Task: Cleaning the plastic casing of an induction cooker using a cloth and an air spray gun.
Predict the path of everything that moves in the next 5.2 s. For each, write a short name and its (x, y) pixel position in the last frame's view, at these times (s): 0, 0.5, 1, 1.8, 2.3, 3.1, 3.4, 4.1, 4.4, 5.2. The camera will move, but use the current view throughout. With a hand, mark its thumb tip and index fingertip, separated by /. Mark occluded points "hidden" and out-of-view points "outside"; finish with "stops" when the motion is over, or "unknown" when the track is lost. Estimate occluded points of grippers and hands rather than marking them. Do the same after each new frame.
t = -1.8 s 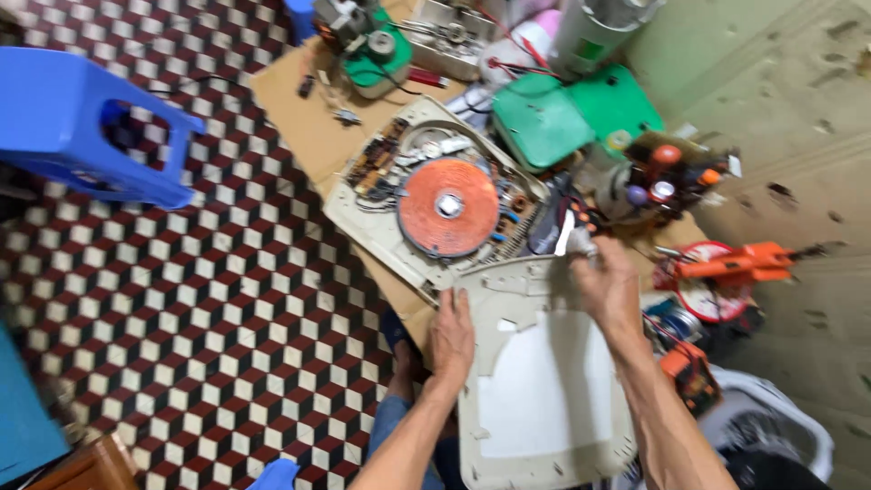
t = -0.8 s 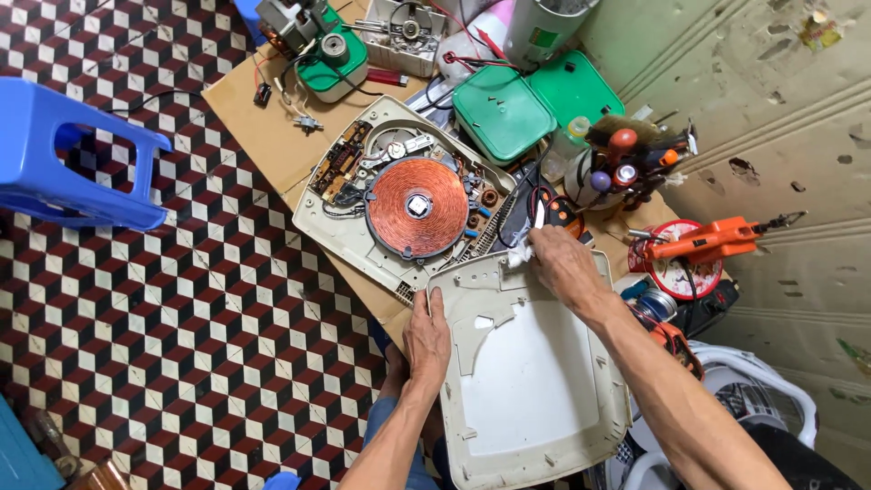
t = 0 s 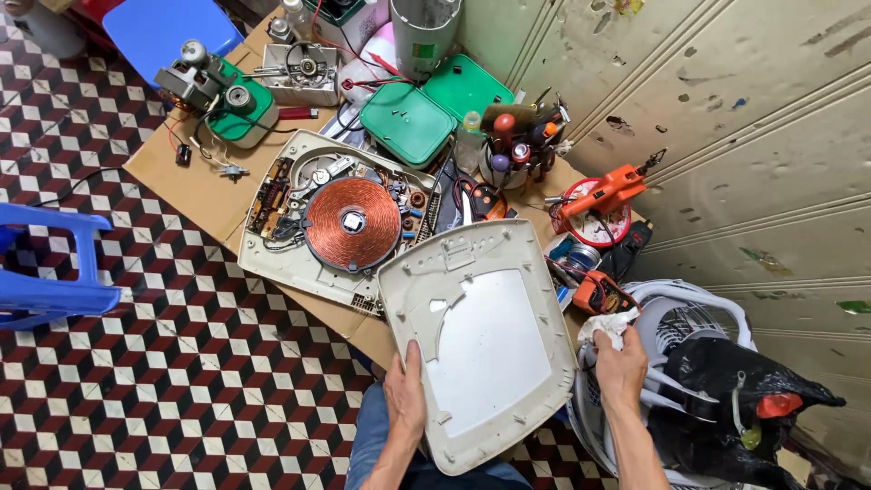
beige plastic cooker casing: (476, 343) (364, 315) (362, 343) (317, 351) (197, 370) outside outside outside outside outside
white cleaning cloth: (607, 327) (566, 299) (521, 304) (511, 277) hidden hidden hidden hidden hidden hidden
left hand: (411, 345)/(418, 347) (288, 337)/(318, 349) (259, 376)/(289, 364) (216, 379)/(263, 361) (78, 387)/(152, 372) outside outside outside outside outside
right hand: (599, 332)/(603, 326) (564, 308)/(570, 297) (520, 321)/(533, 288) (490, 281)/(491, 272) (347, 331)/(355, 340) (28, 230)/(55, 248) outside (40, 262)/(36, 267) (25, 232)/(27, 242) outside

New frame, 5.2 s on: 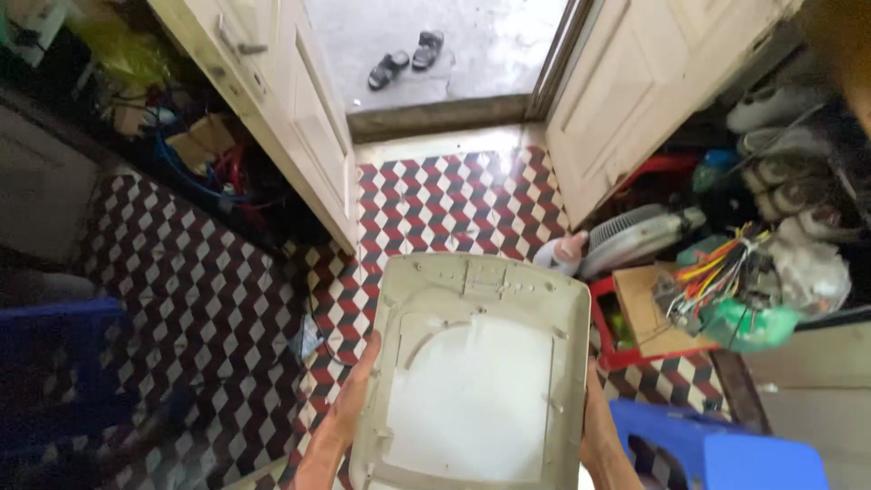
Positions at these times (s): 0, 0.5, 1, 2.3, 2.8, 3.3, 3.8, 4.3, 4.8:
beige plastic cooker casing: (474, 381) (457, 151) outside outside outside outside hidden hidden hidden
cream panelled door with handle: (279, 109) (279, 109) (279, 109) (279, 109) (279, 109) (279, 109) (279, 109) outside outside
left hand: (370, 339)/(387, 337) (366, 105)/(401, 133) outside outside outside outside (347, 80)/(333, 104) (202, 100)/(204, 121) (282, 111)/(278, 127)
right hand: (590, 368)/(554, 366) (563, 146)/(531, 161) outside/(528, 5) outside outside outside (354, 31)/(343, 57) (318, 135)/(309, 146) (329, 169)/(328, 163)

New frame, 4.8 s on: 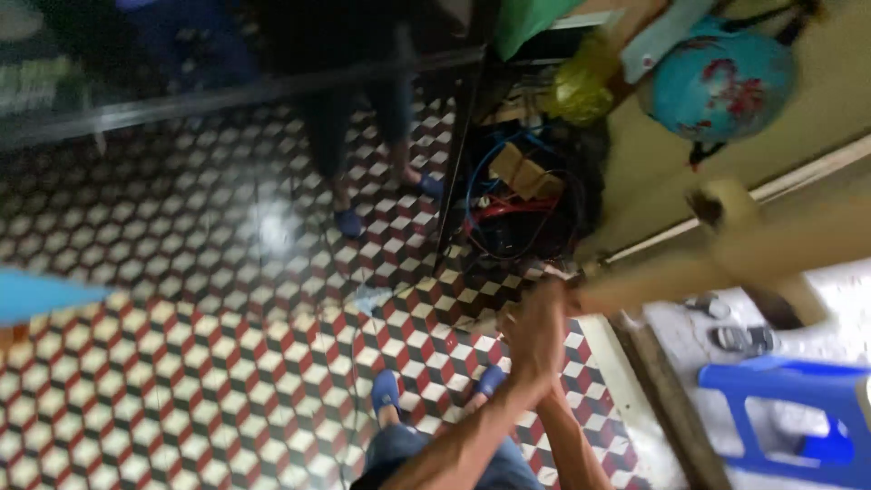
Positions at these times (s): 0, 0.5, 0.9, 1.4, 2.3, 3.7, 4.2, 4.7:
cream panelled door with handle: (749, 252) (799, 328) (750, 308) stops
blue air hose: (479, 177) (479, 177) (479, 177) (479, 177) (479, 177) (479, 177) (492, 141) (570, 144)
left hand: (556, 306)/(542, 290) (530, 314)/(528, 311) (471, 239)/(469, 234) (530, 145)/(533, 131) (561, 148)/(547, 156) (580, 195)/(579, 196) (559, 207)/(566, 198) (623, 222)/(619, 217)
right hand: (523, 332)/(532, 324) (628, 399)/(635, 403) (546, 403)/(568, 405) (522, 326)/(527, 326) (579, 339)/(577, 334) (625, 358)/(619, 357) (600, 373)/(605, 363) (634, 360)/(616, 356)

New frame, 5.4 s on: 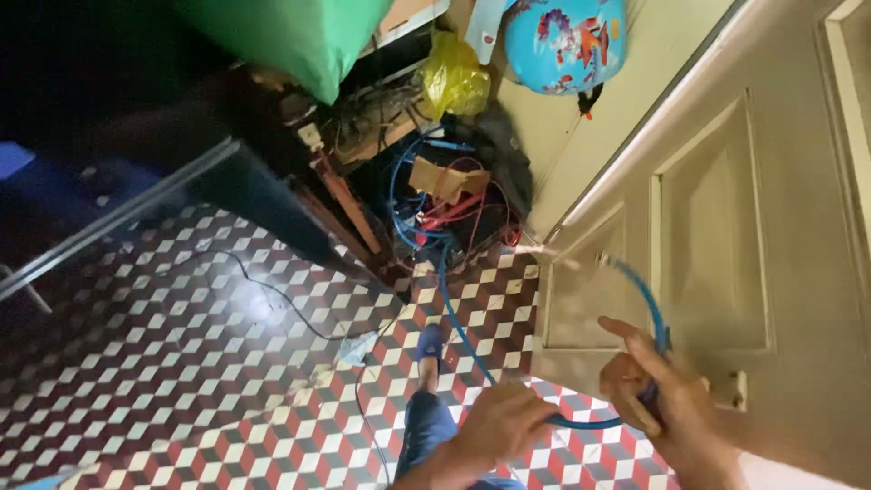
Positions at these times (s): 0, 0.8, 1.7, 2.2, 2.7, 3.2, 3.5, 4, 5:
cream panelled door with handle: (708, 245) (708, 245) (708, 245) (708, 245) (608, 137) (700, 215) (743, 204) stops
blue air hose: (470, 347) hidden hidden hidden outside outside outside (685, 467) outside
left hand: (551, 428)/(553, 413) (433, 489)/outside outside (424, 355)/(399, 304) (492, 286)/(475, 258) (667, 410)/(620, 339) outside/(605, 453) (515, 370)/(513, 372) (587, 367)/(574, 359)
right hand: (646, 339)/(607, 328) outside (402, 483)/outside (416, 447)/(427, 453) outside outside outside (551, 471)/(549, 459) (642, 351)/(629, 345)

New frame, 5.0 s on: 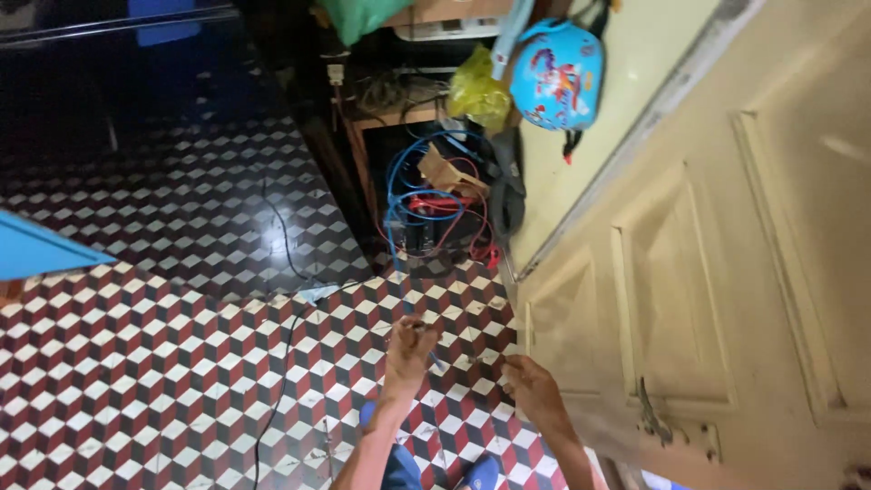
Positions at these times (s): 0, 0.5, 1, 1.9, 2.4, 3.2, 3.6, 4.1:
blue air hose: (395, 231) (377, 240) (390, 241) (363, 221) (372, 168) (377, 175) (379, 174) (376, 164)
metal air spray gun: hidden hidden hidden hidden (431, 90) (430, 104) (458, 92) (441, 153)
left hand: (432, 334)/(427, 324) (443, 306)/(433, 306) (456, 290)/(446, 291) (401, 243)/(399, 241) (382, 203)/(383, 212) (406, 198)/(407, 205) (407, 202)/(407, 206) (401, 189)/(404, 196)
right hand: (505, 368)/(502, 363) (499, 317)/(501, 312) (507, 280)/(507, 273) (449, 219)/(453, 211) (442, 102)/(440, 106) (455, 96)/(451, 99) (482, 91)/(480, 95) (466, 146)/(465, 153)

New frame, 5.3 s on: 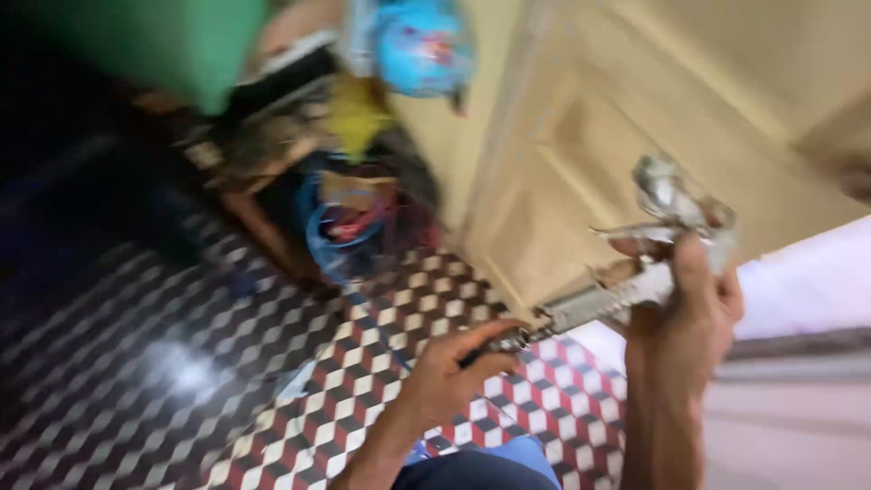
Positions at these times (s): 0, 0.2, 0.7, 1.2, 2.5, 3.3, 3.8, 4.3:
cream panelled door with handle: (653, 122) (653, 122) (653, 122) (653, 122) (456, 197) (416, 245) stops
blue air hose: (357, 299) (412, 318) (556, 388) (611, 411) (750, 387) (841, 341) (749, 263) (708, 218)
metal air spray gun: (653, 252) (782, 310) outside outside outside outside (773, 212) (745, 178)
left hand: (506, 362)/(517, 331) (596, 395)/(605, 359) outside/(825, 481) outside (657, 312)/(642, 302) (593, 317)/(570, 305) (669, 201)/(658, 199) (670, 200)/(663, 201)
right hand: (704, 242)/(698, 220) (830, 298)/(820, 264) outside outside outside outside (760, 212)/(741, 226) (733, 175)/(717, 190)

